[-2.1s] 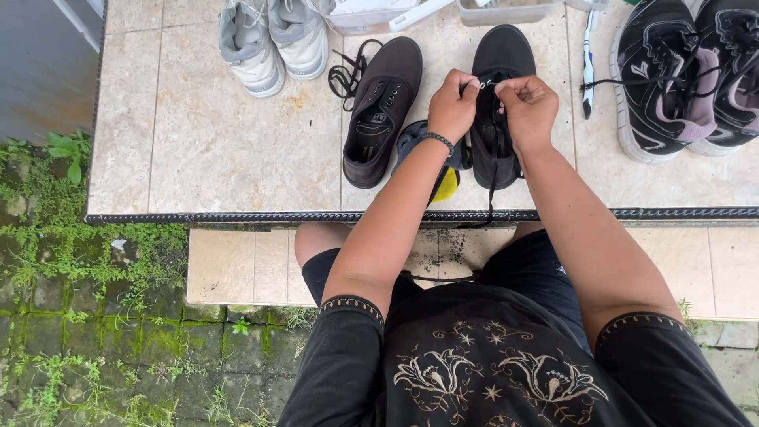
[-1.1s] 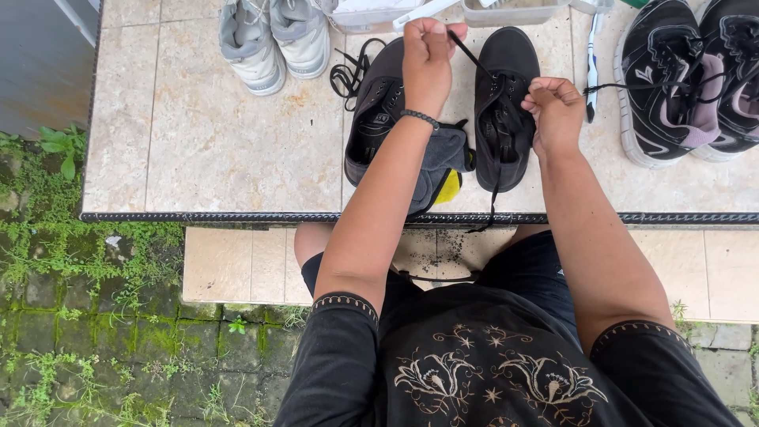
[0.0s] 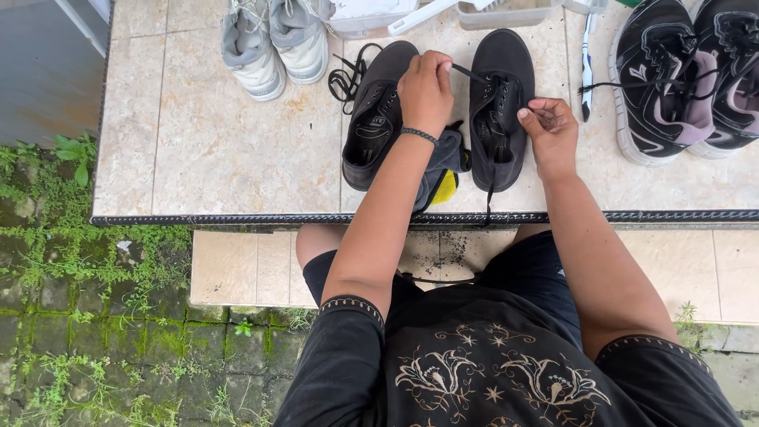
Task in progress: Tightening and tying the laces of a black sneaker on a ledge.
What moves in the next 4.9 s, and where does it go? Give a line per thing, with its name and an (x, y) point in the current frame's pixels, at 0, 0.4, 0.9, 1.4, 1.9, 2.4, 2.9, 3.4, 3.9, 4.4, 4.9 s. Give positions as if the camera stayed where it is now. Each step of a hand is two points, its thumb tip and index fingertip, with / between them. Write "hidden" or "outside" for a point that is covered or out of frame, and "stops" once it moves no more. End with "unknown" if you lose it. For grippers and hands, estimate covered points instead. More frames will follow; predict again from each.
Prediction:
black shoelace: (484, 79) (494, 92) (494, 91) (497, 111) (511, 118) (528, 99) (533, 106) (526, 94) (521, 130) (491, 138) (492, 125)
left hand: (442, 66)/(448, 67) (454, 70)/(458, 45) (466, 77)/(469, 83) (471, 95)/(470, 95) (470, 102)/(473, 103) (482, 119)/(473, 113) (475, 105)/(472, 88) (442, 81)/(450, 83) (483, 108)/(484, 75) (449, 128)/(453, 140) (492, 143)/(491, 145)
right hand: (521, 110)/(532, 103) (520, 111)/(532, 103) (518, 113)/(531, 104) (489, 134)/(500, 130) (530, 102)/(532, 104) (552, 85)/(552, 87) (546, 104)/(553, 100) (587, 97)/(597, 95) (545, 134)/(553, 124) (523, 141)/(525, 133) (500, 143)/(512, 132)

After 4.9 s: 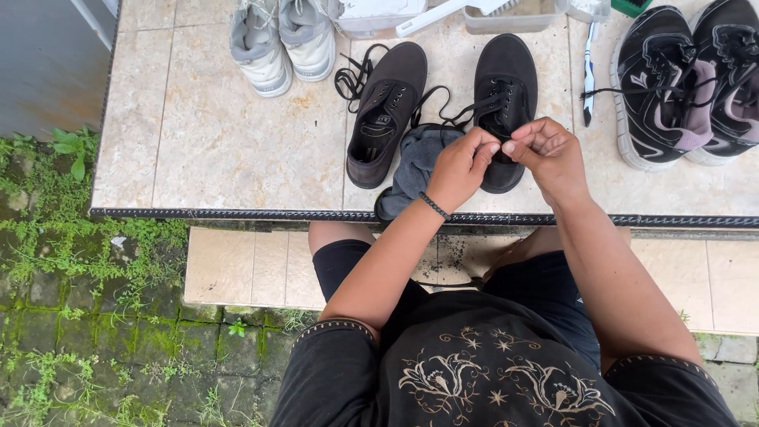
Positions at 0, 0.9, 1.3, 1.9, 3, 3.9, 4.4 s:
black shoelace: (496, 128) (497, 97) (506, 99) stops
left hand: (496, 145)/(495, 148) (483, 90)/(485, 86) (499, 93)/(496, 97) (498, 96)/(493, 97) (498, 99)/(492, 95) (504, 93)/(495, 100) (504, 100)/(499, 99)
right hand: (504, 146)/(515, 136) (505, 102)/(508, 95) (523, 96)/(518, 96) (523, 97)/(518, 96) (523, 98)/(518, 96) (536, 93)/(521, 90) (517, 94)/(516, 92)

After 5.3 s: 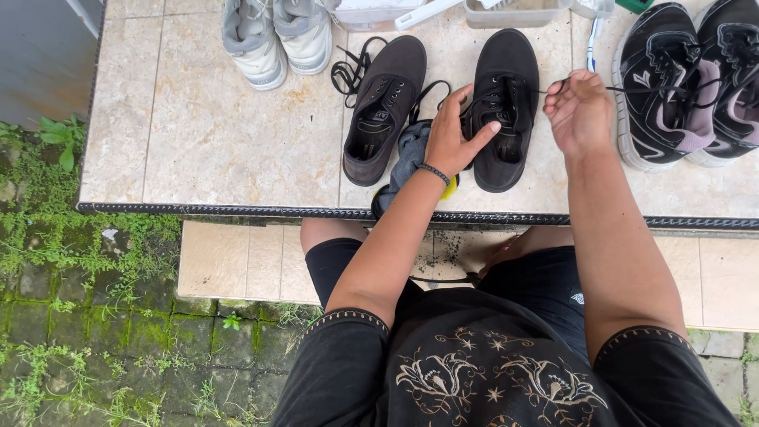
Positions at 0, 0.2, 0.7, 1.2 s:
black shoelace: (528, 93) (544, 80) (515, 95) (536, 97)
left hand: (496, 124)/(473, 86) (497, 124)/(476, 88) (476, 120)/(461, 99) (493, 126)/(478, 99)
right hand: (573, 80)/(573, 79) (664, 57)/(663, 50) (522, 89)/(521, 89) (557, 77)/(552, 69)

